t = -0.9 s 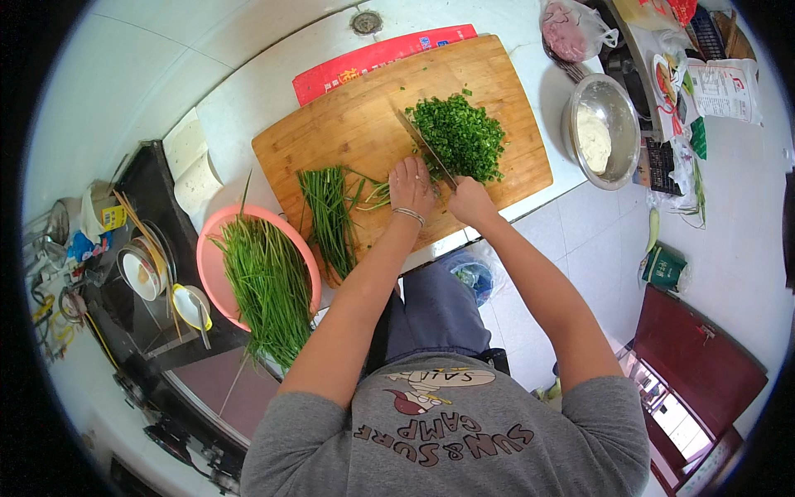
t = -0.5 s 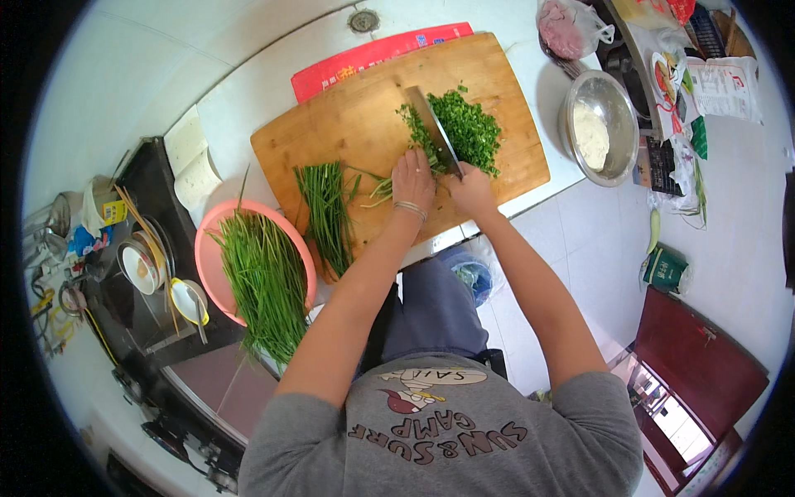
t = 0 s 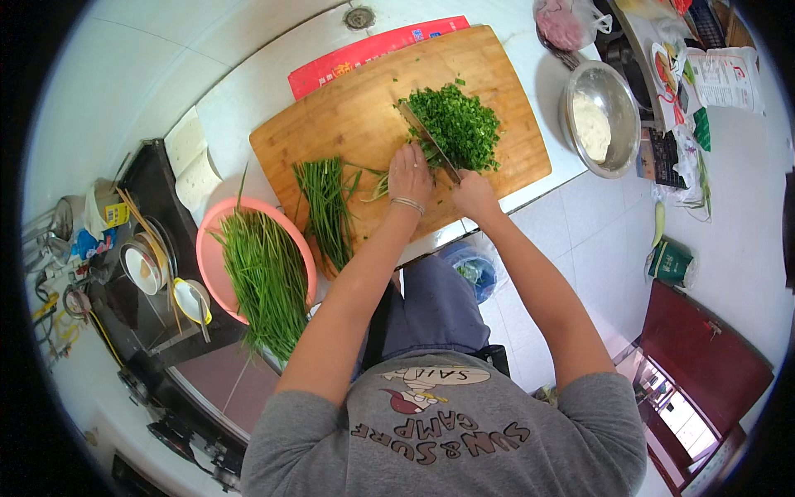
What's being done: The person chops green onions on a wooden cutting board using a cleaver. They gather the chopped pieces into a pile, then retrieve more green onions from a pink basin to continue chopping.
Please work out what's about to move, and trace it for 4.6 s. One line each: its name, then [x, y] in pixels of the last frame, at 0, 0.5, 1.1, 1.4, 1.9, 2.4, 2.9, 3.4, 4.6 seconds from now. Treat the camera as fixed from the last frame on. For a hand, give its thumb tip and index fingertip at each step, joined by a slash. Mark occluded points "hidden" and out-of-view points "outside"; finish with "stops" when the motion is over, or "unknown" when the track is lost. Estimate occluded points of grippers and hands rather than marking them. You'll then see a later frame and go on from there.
metal cleaver: [429, 138] [421, 123] [422, 141] [420, 138] [433, 138] [422, 140] [425, 140] [417, 134] [446, 138]
left hand: [429, 166]/[414, 141] [424, 173]/[415, 151] [427, 173]/[415, 153] [428, 173]/[416, 152] [431, 170]/[409, 142] [427, 175]/[416, 157] [428, 171]/[417, 155] [427, 173]/[418, 158] [448, 169]/[415, 153]
right hand: [459, 186]/[458, 184] [446, 168]/[449, 168] [455, 188]/[454, 184] [444, 176]/[446, 173] [458, 186]/[459, 185] [448, 185]/[451, 181] [451, 186]/[454, 185] [445, 182]/[447, 180] [468, 188]/[469, 188]

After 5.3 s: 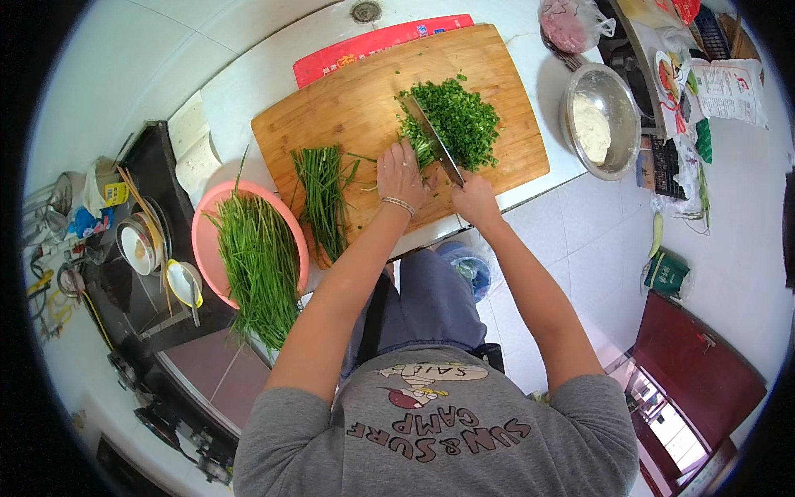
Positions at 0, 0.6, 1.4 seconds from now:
left hand: [434, 170]/[404, 140] [423, 166]/[412, 154] [424, 164]/[411, 150]

